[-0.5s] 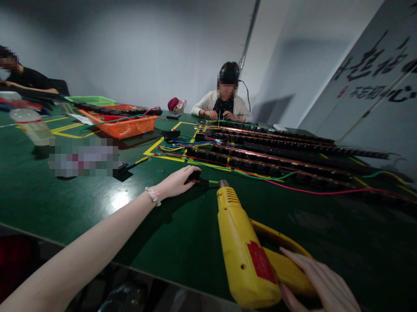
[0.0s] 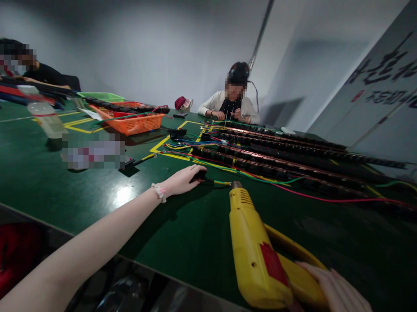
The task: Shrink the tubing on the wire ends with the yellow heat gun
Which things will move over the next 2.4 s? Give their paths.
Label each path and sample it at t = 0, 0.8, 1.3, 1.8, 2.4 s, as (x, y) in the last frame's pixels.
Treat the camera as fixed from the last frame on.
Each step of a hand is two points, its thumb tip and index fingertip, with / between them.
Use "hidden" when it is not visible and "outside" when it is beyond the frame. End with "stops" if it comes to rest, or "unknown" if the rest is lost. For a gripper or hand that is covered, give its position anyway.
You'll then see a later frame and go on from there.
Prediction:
yellow heat gun: hidden (203, 242) (222, 248) (250, 252) (223, 244)

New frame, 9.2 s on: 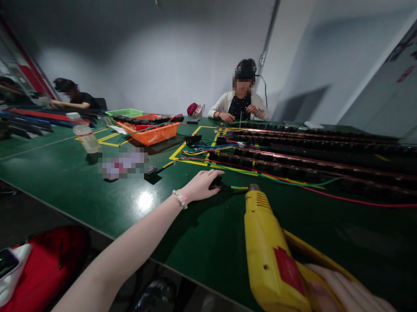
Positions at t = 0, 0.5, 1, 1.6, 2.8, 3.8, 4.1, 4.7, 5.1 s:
yellow heat gun: hidden (241, 250) (231, 256) (272, 261) (236, 256) (291, 265) (283, 262) (228, 259) (243, 264)

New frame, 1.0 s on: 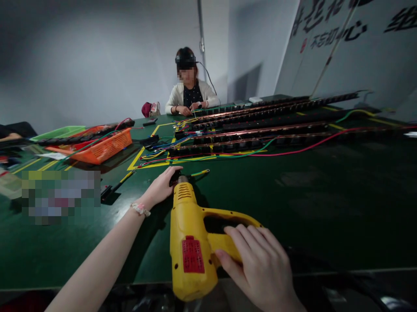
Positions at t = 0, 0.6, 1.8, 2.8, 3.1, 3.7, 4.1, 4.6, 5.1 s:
yellow heat gun: (191, 241) (228, 228) (194, 239) (242, 224) (236, 225) (189, 245) (202, 243) (236, 225) (232, 221)
right hand: (221, 247)/(226, 232) (271, 221)/(264, 225) (220, 235)/(213, 236) (270, 223)/(261, 218) (261, 233)/(256, 222) (217, 242)/(210, 240) (230, 235)/(220, 235) (263, 224)/(254, 218) (258, 230)/(252, 221)

